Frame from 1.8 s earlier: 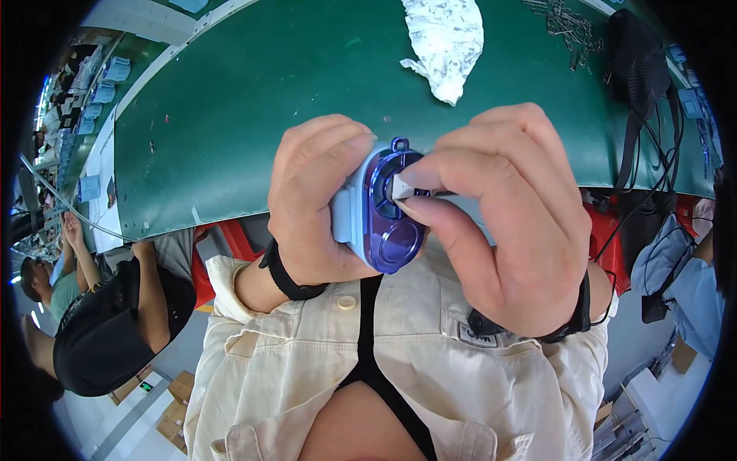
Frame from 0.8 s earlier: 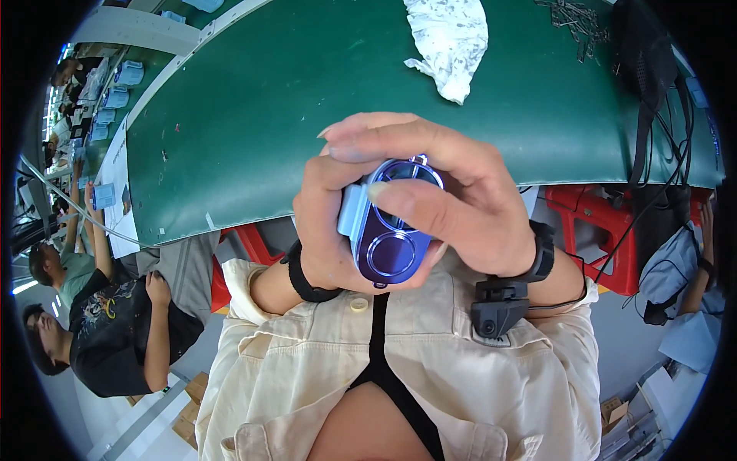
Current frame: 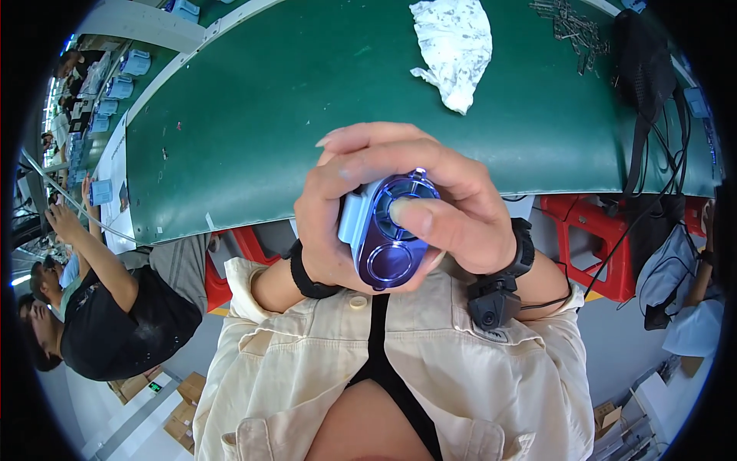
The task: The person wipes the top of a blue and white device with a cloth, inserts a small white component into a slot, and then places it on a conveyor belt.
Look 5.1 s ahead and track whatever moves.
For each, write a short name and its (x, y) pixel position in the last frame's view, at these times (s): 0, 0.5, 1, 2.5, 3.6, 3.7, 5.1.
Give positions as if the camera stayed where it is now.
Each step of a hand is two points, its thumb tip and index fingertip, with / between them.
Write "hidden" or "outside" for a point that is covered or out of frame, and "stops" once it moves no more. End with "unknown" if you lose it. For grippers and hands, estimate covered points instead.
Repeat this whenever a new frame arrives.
light blue device with purple top: (387, 229) (350, 195) outside hidden hidden hidden hidden
light blue device with purple top: hidden outside outside (303, 42) (336, 65) (338, 64) (326, 58)
left hand: (433, 258)/(382, 165) (408, 241)/(330, 124) (300, 30)/(217, 2) (345, 88)/outside (350, 75)/(291, 10) (352, 72)/(291, 8) (356, 72)/(296, 6)
right hand: (407, 216)/(348, 172) (347, 271)/(329, 89) outside (328, 79)/outside (359, 19)/(347, 3) (360, 17)/(347, 0) (344, 18)/outside

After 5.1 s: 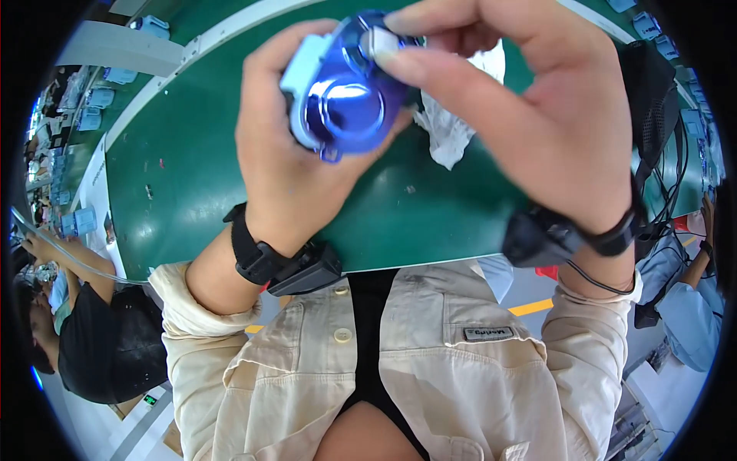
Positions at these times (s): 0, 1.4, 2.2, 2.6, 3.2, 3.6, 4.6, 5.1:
light blue device with purple top: (346, 90) (348, 142) (314, 181) (311, 161) (318, 170) (311, 145) outside outside
light blue device with purple top: (215, 2) (215, 2) (215, 2) (215, 2) (215, 2) (215, 2) outside (376, 115)
left hand: (388, 115)/(319, 24) (410, 193)/(329, 71) (432, 181)/(309, 87) (433, 172)/(287, 63) (441, 177)/(299, 54) (441, 169)/(286, 31) (351, 78)/(210, 23) (395, 149)/(269, 14)
right hand: (410, 61)/(396, 19) (392, 100)/(321, 56) (356, 162)/(298, 91) (357, 124)/(304, 70) (365, 145)/(321, 98) (357, 80)/(316, 65) outside (362, 129)/(326, 43)

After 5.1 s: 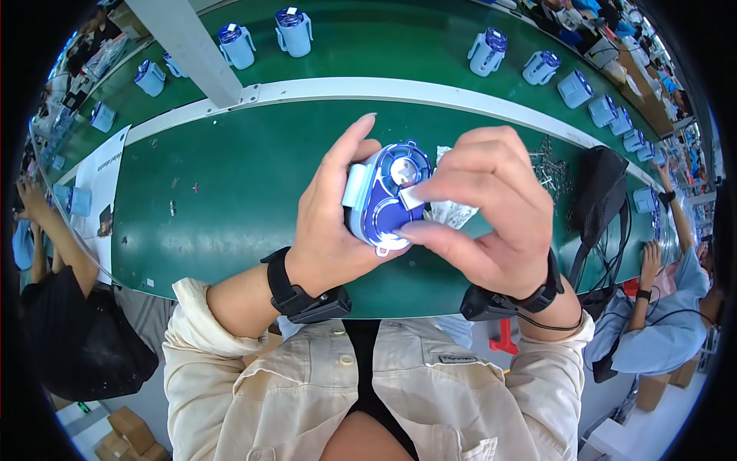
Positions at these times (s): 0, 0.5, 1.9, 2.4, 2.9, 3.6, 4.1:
light blue device with purple top: (387, 198) (392, 204) (391, 190) (385, 189) (397, 197) (455, 46) (475, 47)
light blue device with purple top: (294, 32) (294, 32) (294, 32) (294, 32) (294, 32) (294, 32) (336, 42)
left hand: (417, 231)/(369, 117) (411, 209)/(370, 122) (404, 199)/(377, 120) (405, 214)/(368, 125) (408, 219)/(374, 124) (408, 193)/(327, 106) (393, 177)/(311, 102)
right hand: (421, 220)/(426, 174) (429, 194)/(435, 173) (441, 207)/(447, 161) (423, 193)/(414, 129) (407, 177)/(378, 120) (462, 20)/(460, 17) (386, 62)/(378, 20)

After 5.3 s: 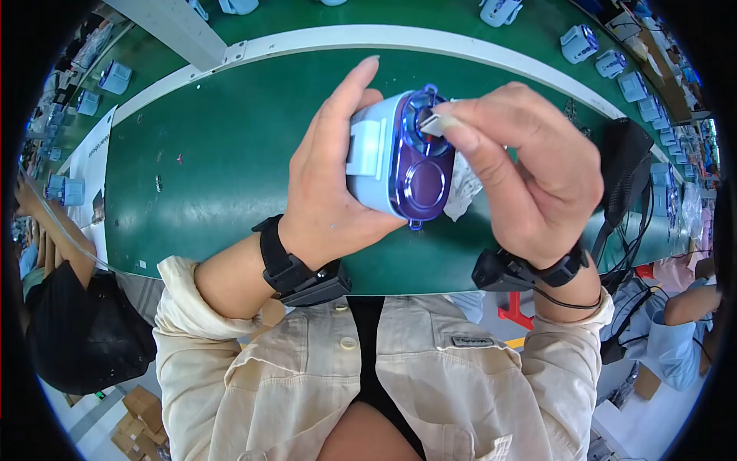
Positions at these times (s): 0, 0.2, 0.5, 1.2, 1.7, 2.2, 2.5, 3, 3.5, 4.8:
light blue device with purple top: (400, 156) (402, 148) (403, 141) (398, 157) (404, 158) (407, 151) (410, 159) (396, 136) (428, 177) (411, 190)
left hand: (419, 184)/(371, 62) (412, 171)/(364, 54) (392, 169)/(362, 38) (397, 180)/(383, 52) (413, 173)/(378, 51) (423, 184)/(394, 59) (407, 174)/(375, 67) (403, 174)/(366, 66) (419, 212)/(397, 89) (425, 199)/(398, 90)
right hand: (458, 129)/(452, 106) (462, 126)/(457, 98) (431, 123)/(424, 94) (453, 114)/(449, 89) (451, 127)/(453, 94) (448, 146)/(450, 112) (450, 152)/(451, 121) (432, 167)/(430, 116) (426, 151)/(378, 96) (444, 202)/(457, 152)

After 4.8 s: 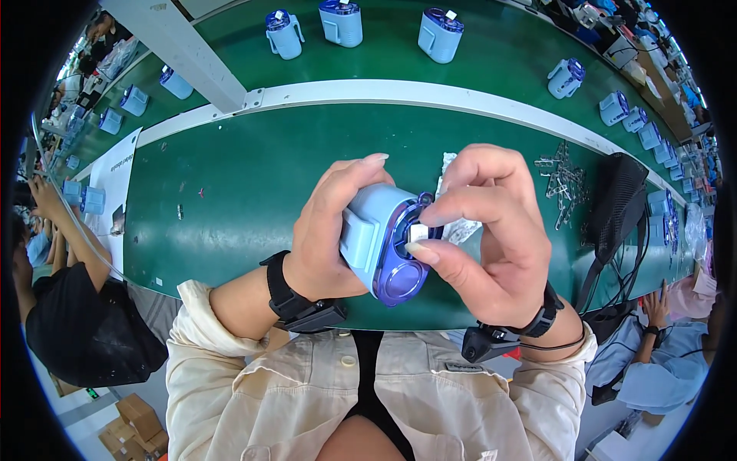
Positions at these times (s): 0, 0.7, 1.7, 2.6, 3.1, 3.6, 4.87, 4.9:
light blue device with purple top: (386, 244) (390, 243) (396, 225) (395, 244) (399, 257) (368, 259) (398, 294) (398, 295)
left hand: (413, 247)/(384, 158) (411, 248)/(384, 158) (413, 243)/(387, 142) (418, 254)/(396, 160) (423, 271)/(401, 181) (410, 293)/(362, 207) (369, 292)/(376, 248) (369, 293)/(377, 250)
right hand: (421, 252)/(429, 211) (427, 251)/(439, 219) (418, 201)/(378, 171) (428, 228)/(382, 188) (416, 275)/(380, 204) (379, 300)/(359, 204) (385, 329)/(351, 206) (384, 328)/(352, 205)

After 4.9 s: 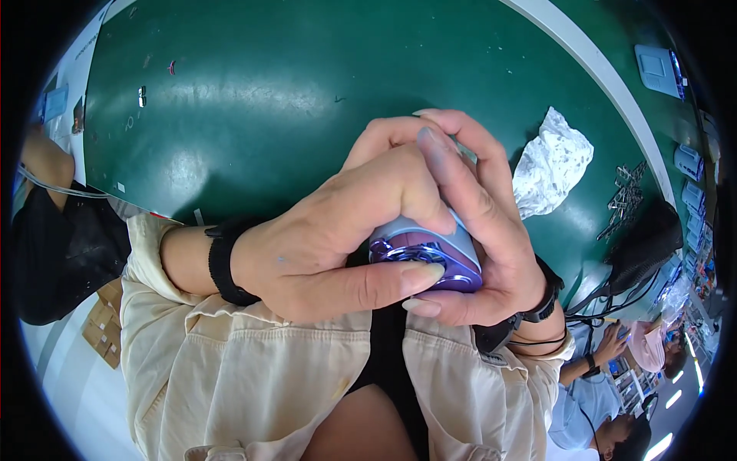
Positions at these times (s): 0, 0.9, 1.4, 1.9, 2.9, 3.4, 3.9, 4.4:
light blue device with purple top: (425, 251) (429, 225) (440, 215) (479, 230) (674, 128) (698, 155) stops
light blue device with purple top: (659, 70) (659, 70) (659, 70) (659, 70) (659, 70) hidden (393, 55) (182, 55)
left hand: (408, 282)/(440, 234) (434, 237)/(449, 196) (440, 199)/(457, 172) (443, 172)/(458, 147) (438, 104)/(445, 61) (439, 128)/(446, 67) (389, 112)/outside (181, 64)/(156, 50)
right hand: (409, 316)/(420, 141) (418, 273)/(442, 109) (432, 258)/(443, 94) (406, 239)/(478, 104) (671, 111)/(676, 129) unknown

